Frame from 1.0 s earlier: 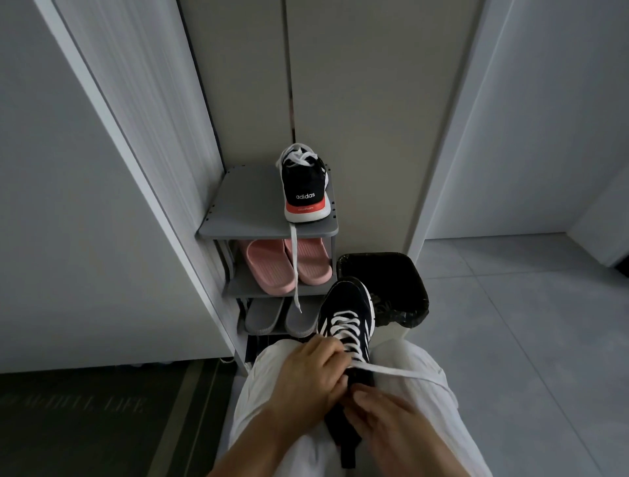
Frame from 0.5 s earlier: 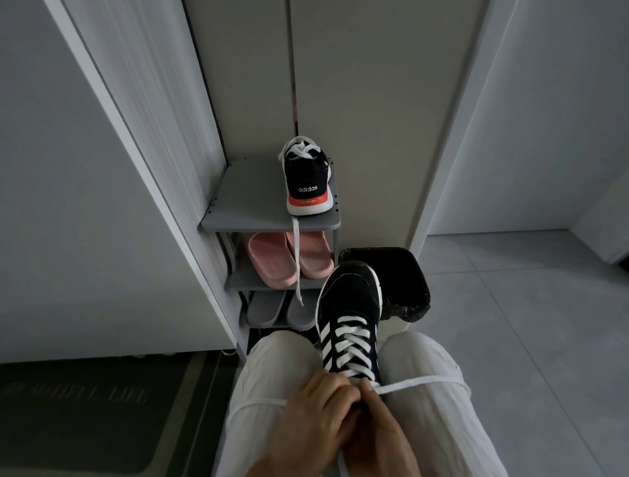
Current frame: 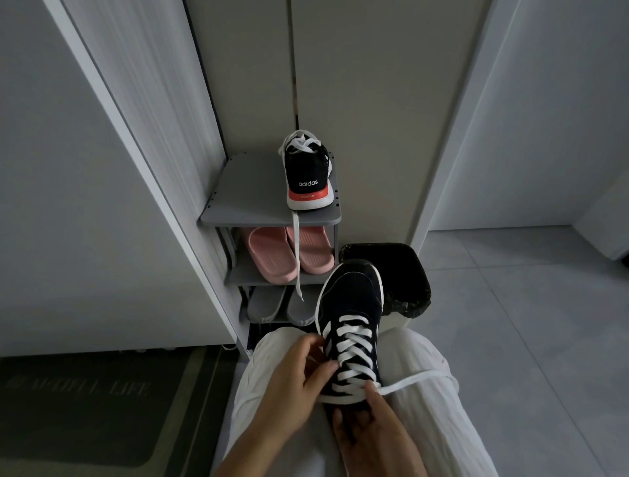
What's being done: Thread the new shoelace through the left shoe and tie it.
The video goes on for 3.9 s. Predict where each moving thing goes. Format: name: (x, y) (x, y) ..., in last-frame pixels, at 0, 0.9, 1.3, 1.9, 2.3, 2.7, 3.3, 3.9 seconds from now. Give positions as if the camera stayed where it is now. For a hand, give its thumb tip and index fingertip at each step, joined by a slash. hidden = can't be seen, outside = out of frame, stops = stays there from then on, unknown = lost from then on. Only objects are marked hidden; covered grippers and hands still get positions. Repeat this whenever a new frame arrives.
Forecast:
left hand: (334, 358)/(328, 335) (341, 362)/(337, 362) (342, 369)/(340, 364) (331, 342)/(330, 342) (339, 375)/(342, 374) (341, 391)/(338, 383) (342, 398)/(332, 391) (327, 421)/(314, 415)
right hand: (357, 377)/(340, 371) (364, 363)/(369, 368) (369, 361)/(371, 366) (368, 339)/(371, 345) (362, 373)/(370, 378) (365, 389)/(370, 387) (370, 397)/(380, 396) (386, 407)/(390, 403)

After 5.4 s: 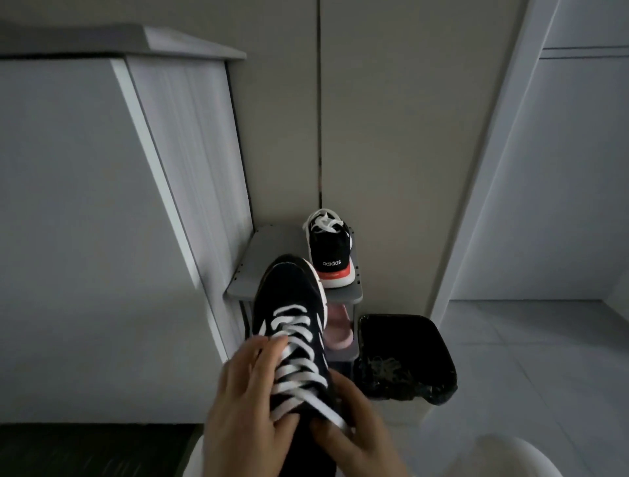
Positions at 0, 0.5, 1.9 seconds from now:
black sneaker with white stripes: (293, 364) (280, 236) (283, 225)
white flat shoelace: (296, 359) (277, 214) (285, 218)
left hand: (293, 403)/(295, 344) (259, 222)/(266, 199) (267, 231)/(281, 212)
right hand: (309, 431)/(310, 366) (289, 273)/(282, 260) (340, 228)/(350, 217)

